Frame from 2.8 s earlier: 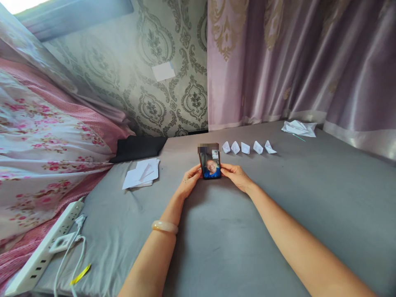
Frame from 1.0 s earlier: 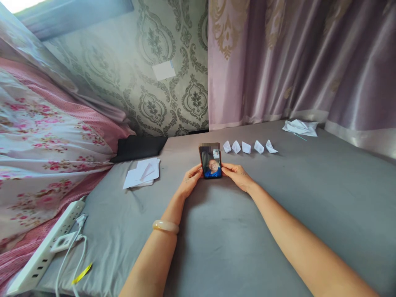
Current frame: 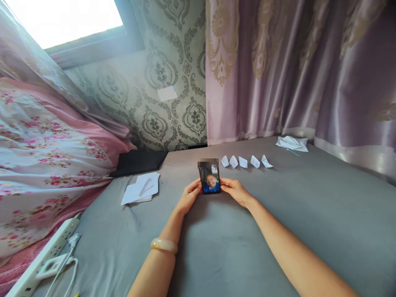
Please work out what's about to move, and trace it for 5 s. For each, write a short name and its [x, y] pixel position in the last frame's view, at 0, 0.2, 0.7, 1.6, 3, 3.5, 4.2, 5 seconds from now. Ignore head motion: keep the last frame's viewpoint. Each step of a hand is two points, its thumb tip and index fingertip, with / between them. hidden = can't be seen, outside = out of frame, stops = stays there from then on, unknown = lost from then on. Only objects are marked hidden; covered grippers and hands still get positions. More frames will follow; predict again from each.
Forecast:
black smartphone: [209, 177] [210, 177] [209, 176] [209, 176] [209, 176] [209, 174] [204, 149] [210, 156]
left hand: [203, 185]/[204, 178] [203, 185]/[205, 178] [204, 186]/[205, 177] [204, 187]/[204, 177] [204, 185]/[205, 178] [203, 184]/[204, 176] [203, 156]/[199, 151] [208, 165]/[205, 158]
right hand: [218, 187]/[213, 179] [218, 185]/[213, 179] [218, 184]/[214, 178] [217, 184]/[213, 177] [217, 184]/[214, 177] [217, 182]/[213, 177] [195, 213]/[192, 212] [187, 217]/[181, 212]

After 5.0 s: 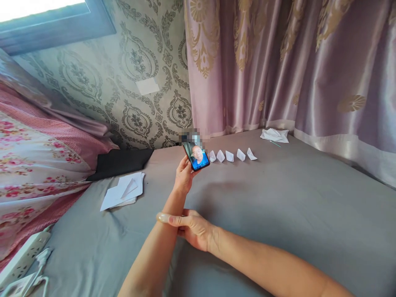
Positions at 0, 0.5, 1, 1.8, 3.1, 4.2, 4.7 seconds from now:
black smartphone: [196, 152] [198, 157] [190, 168] [197, 169] stops
left hand: [193, 160]/[190, 154] [195, 168]/[193, 161] [186, 177]/[186, 170] [191, 179]/[192, 172] stops
right hand: [168, 218]/[164, 213] [175, 206]/[171, 204] [200, 182]/[201, 188] [205, 174]/[204, 169] [205, 181]/[202, 171] stops

